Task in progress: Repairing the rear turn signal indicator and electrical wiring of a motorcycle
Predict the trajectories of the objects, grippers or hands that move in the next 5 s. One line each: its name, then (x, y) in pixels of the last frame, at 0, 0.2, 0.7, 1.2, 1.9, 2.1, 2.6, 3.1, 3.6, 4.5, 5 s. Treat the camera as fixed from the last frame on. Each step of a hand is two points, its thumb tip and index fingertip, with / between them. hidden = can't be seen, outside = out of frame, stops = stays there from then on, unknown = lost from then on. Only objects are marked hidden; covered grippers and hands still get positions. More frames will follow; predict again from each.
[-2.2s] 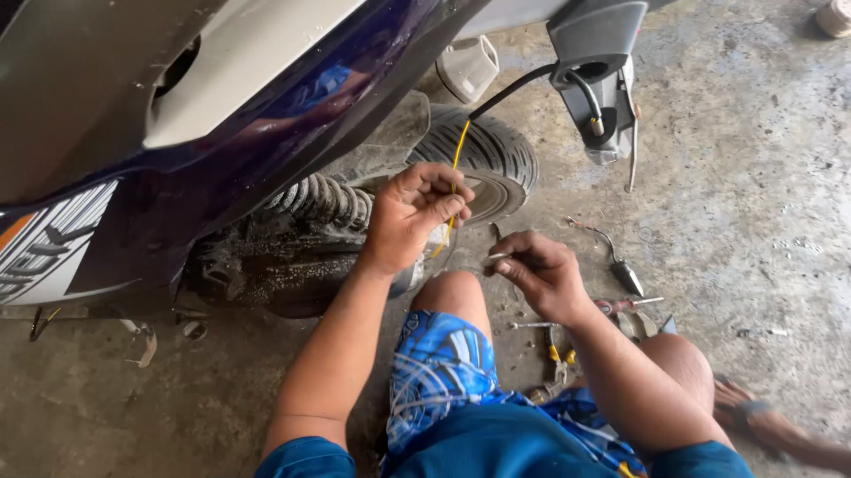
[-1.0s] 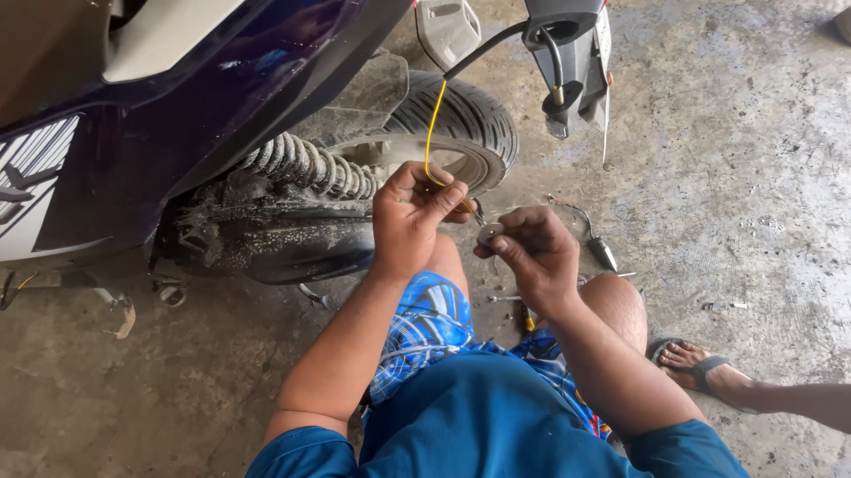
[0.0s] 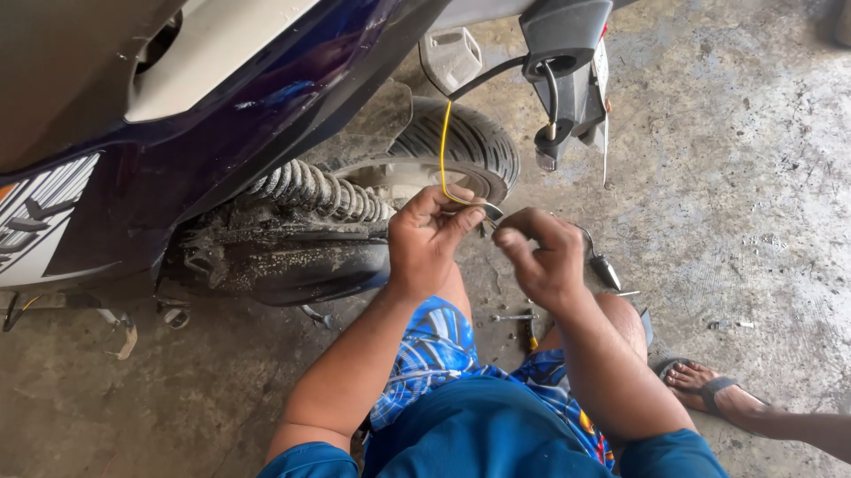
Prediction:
turn signal lamp: (549, 146) (549, 146) (549, 146) (549, 146) (549, 146) (549, 146) (612, 180) (589, 168) (593, 147) (589, 110) (609, 115)
yellow wire with black sleeve: (443, 149) (445, 149) (450, 155) (485, 148) (473, 152) (463, 143) (476, 155) (436, 163) (463, 142) (491, 148) (486, 146)
metal washer plate: (491, 211) (490, 209) (460, 119) (506, 90) (521, 83) (521, 72) hidden hidden hidden hidden hidden
left hand: (481, 212)/(469, 197) (485, 217)/(472, 198) (449, 119)/(441, 107) (493, 85)/(489, 74) (518, 66)/(506, 58) (527, 71)/(516, 54) (520, 61)/(515, 52) (509, 51)/(508, 51) (503, 59)/(514, 36) (518, 63)/(530, 51) (509, 56)/(526, 31)
right hand: (496, 231)/(497, 228) (490, 222)/(490, 234) (469, 255)/(471, 264) (455, 253)/(469, 271) (534, 178)/(593, 141) (530, 161)/(585, 115) (577, 172)/(574, 125) (568, 156)/(556, 120) (565, 109)/(570, 141) (555, 86)/(567, 123) (564, 118)/(569, 79)

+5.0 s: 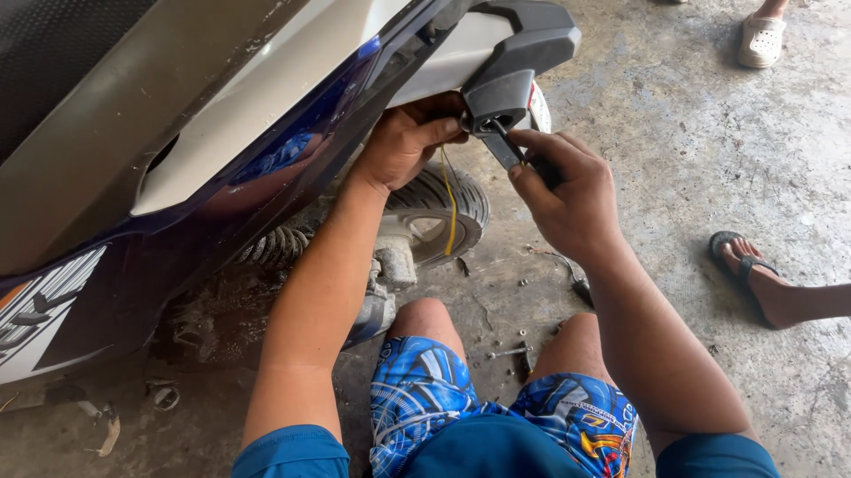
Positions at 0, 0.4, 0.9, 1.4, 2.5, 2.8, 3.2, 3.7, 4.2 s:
turn signal lamp: (540, 167) (527, 156) (534, 137) (537, 172) (533, 173) (532, 168) (528, 168) (529, 178) (508, 151)
left hand: (459, 119)/(470, 98) (454, 114)/(468, 92) (465, 123)/(474, 104) (466, 126)/(472, 106) (464, 103)/(472, 90) (462, 124)/(474, 112) (484, 112)/(483, 104) (473, 118)/(475, 108) (463, 111)/(474, 103)
right hand: (513, 167)/(511, 135) (502, 156)/(493, 128) (519, 131)/(512, 112) (497, 194)/(522, 143) (515, 151)/(530, 129) (518, 147)/(533, 127) (507, 149)/(529, 123) (533, 160)/(528, 146) (518, 127)/(525, 117)

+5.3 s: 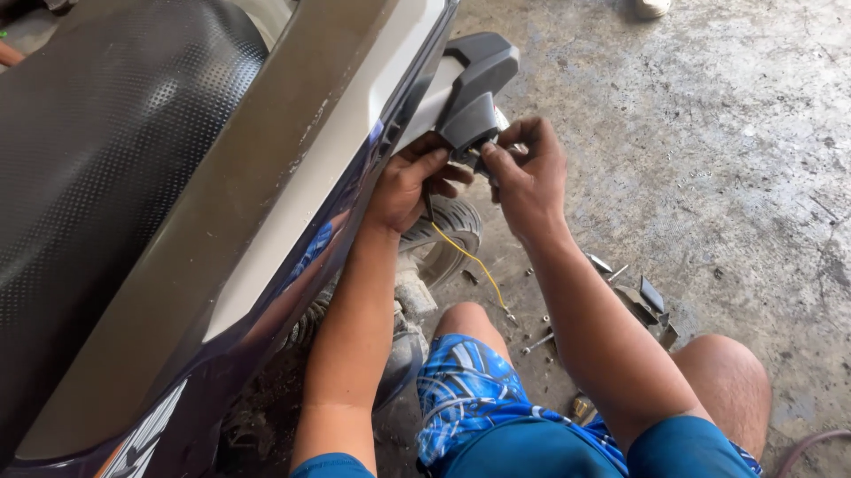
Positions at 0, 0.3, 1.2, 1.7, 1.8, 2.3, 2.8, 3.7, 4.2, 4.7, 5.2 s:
yellow wire with black sleeve: (461, 250) (474, 252) (463, 248) (471, 244) (469, 245) (470, 249) (475, 247) (461, 253) (467, 231) (465, 245) (469, 247)
left hand: (447, 151)/(452, 143) (447, 148)/(454, 144) (456, 169)/(453, 154) (467, 171)/(454, 154) (466, 171)/(452, 156) (464, 165)/(453, 154) (464, 159)/(455, 153) (447, 164)/(452, 158) (458, 164)/(450, 157) stops
right hand: (490, 149)/(505, 143) (490, 142)/(506, 126) (494, 137)/(520, 92) (494, 174)/(525, 127) (478, 204)/(518, 143) (463, 165)/(480, 147) (463, 175)/(476, 146) (468, 190)/(498, 163) (467, 203)/(495, 165) (468, 193)/(491, 163) (476, 186)/(487, 158)

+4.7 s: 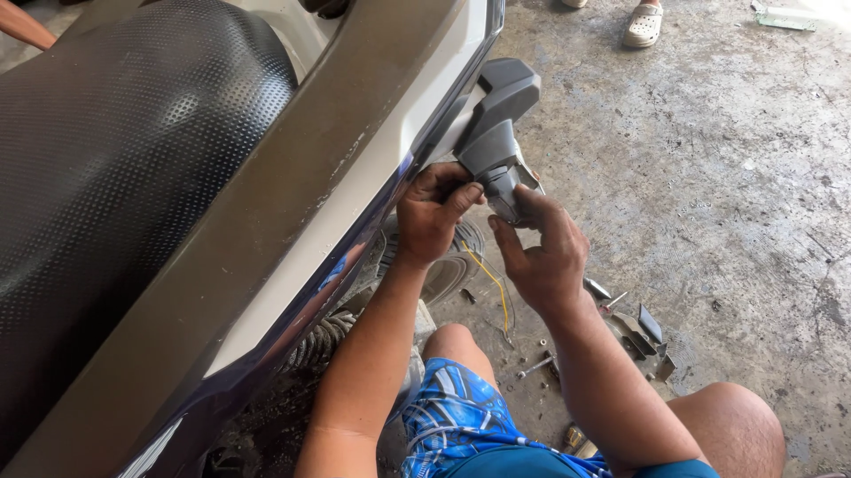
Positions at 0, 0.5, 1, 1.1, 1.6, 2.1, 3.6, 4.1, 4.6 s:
yellow wire with black sleeve: (484, 270) (488, 272) (484, 271) (485, 272) (486, 250) (497, 261) (490, 273) (500, 264) (498, 264)
right hand: (491, 217)/(519, 188) (500, 210)/(511, 182) (487, 202)/(498, 165) (496, 197)/(492, 168) (495, 208)/(525, 168) (492, 207)/(522, 164) (501, 206)/(513, 164) stops

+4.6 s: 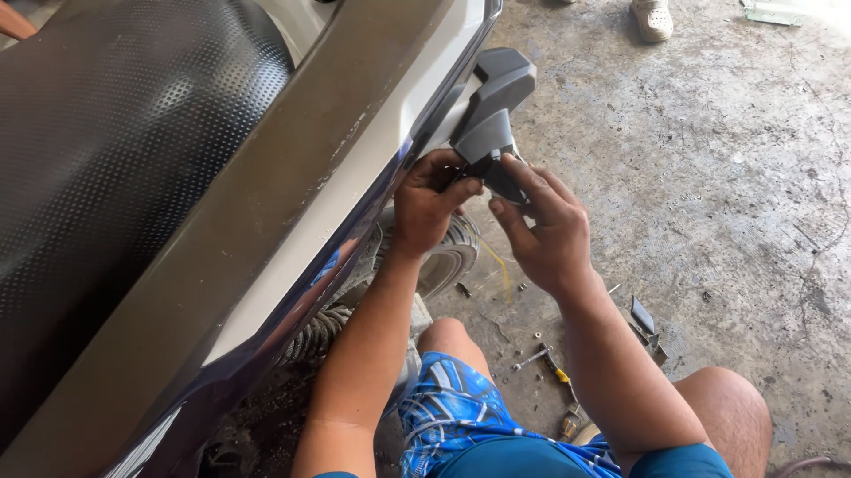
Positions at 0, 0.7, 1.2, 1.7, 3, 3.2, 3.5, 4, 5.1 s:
yellow wire with black sleeve: (495, 255) (490, 266) (503, 258) (499, 251) (478, 263) (484, 265) (481, 265) (489, 265) (477, 266)
left hand: (476, 181)/(465, 166) (473, 181)/(467, 165) (474, 176)/(466, 165) (468, 179)/(460, 168) (474, 183)/(466, 166) (475, 183)/(469, 169) (476, 181)/(473, 167) (468, 156)/(473, 162) (476, 179)/(483, 159)
right hand: (494, 196)/(505, 155) (487, 197)/(505, 160) (502, 195)/(505, 163) (505, 192)/(506, 164) (509, 191)/(514, 169) (506, 191)/(514, 172) (499, 185)/(512, 168) (497, 182)/(507, 159) (507, 179)/(513, 153)

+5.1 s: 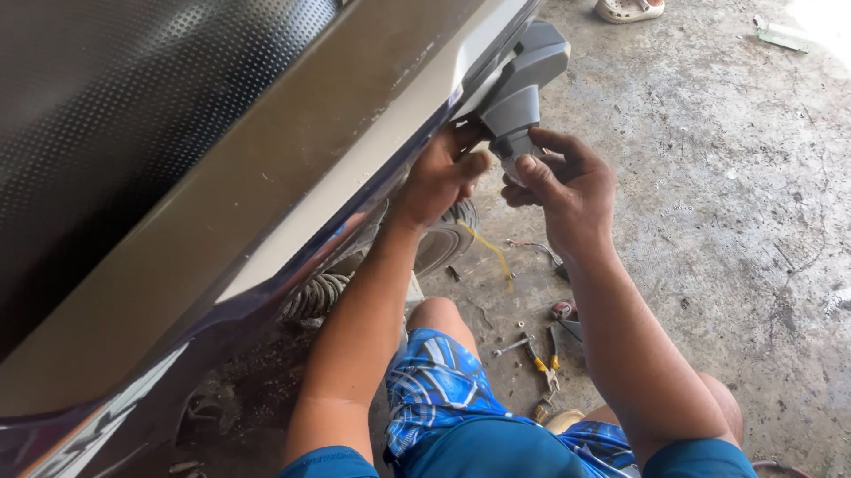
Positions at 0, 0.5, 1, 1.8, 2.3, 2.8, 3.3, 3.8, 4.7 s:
turn signal lamp: (519, 158) (513, 165) (517, 179) stops
yellow wire with black sleeve: (484, 242) (509, 236) (514, 226) (507, 212) (519, 247) (503, 255) (506, 254) (508, 246) (478, 260)
small metal nut: (521, 324) (521, 324) (521, 324) hidden hidden (547, 261) (542, 276) (548, 291) (560, 320)
left hand: (495, 153)/(501, 136) (521, 189)/(489, 145) (495, 187)/(453, 151) (485, 194)/(448, 144) (500, 194)/(463, 143) (470, 179)/(455, 144) (479, 250)/(469, 224) (487, 303)/(489, 299) (519, 312)/(512, 308)
right hand: (524, 157)/(532, 133) (524, 173)/(527, 157) (632, 221)/(628, 218) (514, 325)/(518, 319) (547, 274)/(546, 274) (543, 262)/(532, 279) (536, 273)/(525, 290) (522, 290)/(513, 297) (547, 330)/(551, 315)

